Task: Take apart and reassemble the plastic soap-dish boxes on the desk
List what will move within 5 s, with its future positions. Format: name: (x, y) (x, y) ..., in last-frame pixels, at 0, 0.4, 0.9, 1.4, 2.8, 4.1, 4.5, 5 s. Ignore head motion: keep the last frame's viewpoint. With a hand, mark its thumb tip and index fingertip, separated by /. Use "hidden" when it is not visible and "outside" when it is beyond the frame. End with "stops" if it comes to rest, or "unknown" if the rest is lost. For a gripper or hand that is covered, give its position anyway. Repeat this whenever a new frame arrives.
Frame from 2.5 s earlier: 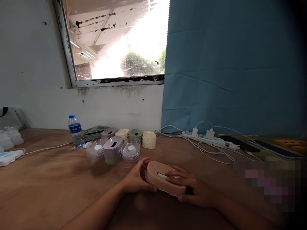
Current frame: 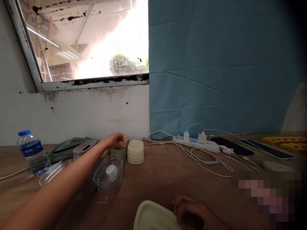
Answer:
cream soap-dish base: (156, 220) (156, 220) (158, 207) (159, 197) (134, 146) (132, 151) stops
left hand: (121, 147)/(121, 143) (121, 150)/(122, 145) (120, 153)/(123, 148) (115, 147)/(118, 147) outside outside (120, 217)/(118, 222) (129, 210)/(126, 216)
right hand: (179, 225)/(179, 228) outside unknown

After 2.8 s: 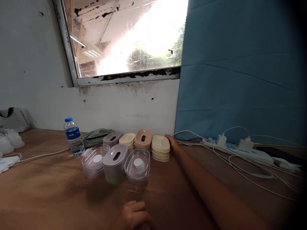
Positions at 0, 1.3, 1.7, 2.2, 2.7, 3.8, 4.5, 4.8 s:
cream soap-dish base: (161, 143) (165, 148) (165, 148) (165, 148) (165, 148) (165, 148) (166, 148) (208, 185)
left hand: (155, 229)/outside (145, 224)/outside (153, 210)/(150, 214) (162, 205)/(157, 210) (170, 214)/(164, 218) (181, 225)/(182, 218) (168, 151)/(168, 149) (189, 196)/(194, 192)
right hand: (165, 133)/(164, 132) outside outside (220, 227)/outside outside outside outside outside

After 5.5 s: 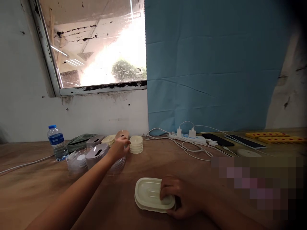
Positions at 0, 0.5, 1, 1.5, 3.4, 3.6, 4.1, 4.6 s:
pink slotted soap tray: (123, 135) (126, 135) (151, 174) (154, 190) (144, 186) (144, 186) (152, 190) (152, 190)
clear lid with sticker: (115, 156) (115, 156) (115, 156) (115, 156) (157, 189) (166, 184) (152, 184) (152, 184)
left hand: (129, 146)/(132, 146) (127, 137)/(126, 140) (137, 188)/(144, 183) (139, 199)/(146, 196) outside (147, 221)/(158, 217) (138, 187)/(138, 171) (139, 189)/(140, 173)
right hand: (171, 215)/(162, 202) (172, 216)/(162, 201) (173, 213)/(159, 173) (173, 219)/(154, 175) (167, 202)/(148, 182) (170, 200)/(158, 171) (161, 202)/(152, 175) (168, 211)/(154, 178)

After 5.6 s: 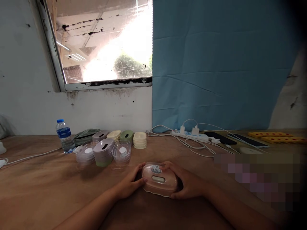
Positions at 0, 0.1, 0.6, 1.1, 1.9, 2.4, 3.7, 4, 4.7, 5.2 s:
pink slotted soap tray: (159, 181) (160, 177) (169, 144) (173, 141) stops
clear lid with sticker: (159, 176) (159, 172) (169, 140) (173, 138) stops
green slotted soap tray: (126, 136) (126, 136) (126, 136) (126, 136) (126, 136) (130, 135) (159, 179) stops
cream soap-dish base: (140, 136) (140, 136) (140, 136) (140, 136) (150, 149) (158, 181) stops
clear lid with sticker: (122, 151) (122, 151) (122, 151) (122, 151) (122, 151) (122, 151) (122, 151) (122, 151) (111, 146) (139, 155)
left hand: (146, 180)/(146, 164) (144, 175)/(143, 160) (135, 166)/(133, 165) (135, 168)/(134, 166) (135, 168)/(138, 167) (130, 138)/(129, 138) (144, 188)/(150, 181) (130, 165)/(136, 158) (119, 148)/(116, 139) (134, 165)/(130, 154)
right hand: (174, 200)/(162, 170) (172, 193)/(162, 167) (168, 148)/(172, 141) (146, 143)/(146, 138) (161, 157)/(159, 156) (178, 182)/(171, 183) (172, 203)/(160, 173) (174, 200)/(161, 174) (176, 199)/(163, 168) (165, 177)/(160, 167)

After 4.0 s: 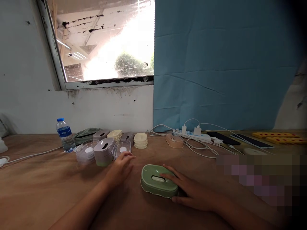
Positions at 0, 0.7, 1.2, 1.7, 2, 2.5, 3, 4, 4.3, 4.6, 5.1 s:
clear lid with sticker: (122, 148) (112, 146) (140, 155) (161, 158) (160, 174) (158, 178) stops
left hand: (131, 166)/(137, 158) (119, 149)/(116, 139) (135, 166)/(131, 155) (142, 180)/(138, 161) (142, 173)/(140, 160) (148, 198)/(144, 164) (150, 200)/(149, 171) (150, 199)/(149, 169) stops
right hand: (176, 203)/(162, 175) (178, 202)/(165, 169) (167, 179)/(161, 168) (162, 179)/(165, 152) (172, 187)/(162, 168) (176, 208)/(159, 174) (177, 206)/(159, 174) (174, 205)/(159, 170) stops

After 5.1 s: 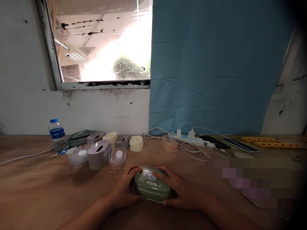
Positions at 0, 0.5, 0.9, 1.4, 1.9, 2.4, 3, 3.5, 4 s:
green slotted soap tray: (153, 186) (153, 186) (161, 142) (169, 137) stops
clear lid with sticker: (152, 180) (152, 180) (161, 139) (169, 134) stops
cream soap-dish base: (136, 141) (136, 141) (136, 141) (136, 141) (135, 141) (143, 150) (160, 197) (157, 189) (158, 198)
grey slotted soap tray: (122, 140) (122, 140) (122, 140) (122, 140) (122, 140) (122, 140) (127, 139) (149, 138) (154, 182)
left hand: (143, 201)/(144, 171) (143, 200)/(144, 170) (137, 185)/(137, 170) (137, 185)/(139, 173) (132, 175)/(136, 173) (119, 165)/(122, 161) (130, 138)/(128, 135) (144, 145)/(145, 142) (149, 202)/(155, 190)
right hand: (167, 209)/(154, 173) (169, 209)/(155, 173) (162, 149)/(165, 137) (166, 140)/(173, 131) (134, 143)/(134, 139) (152, 156)/(150, 155) (172, 190)/(167, 189) (175, 180)/(170, 168) (174, 208)/(156, 178)

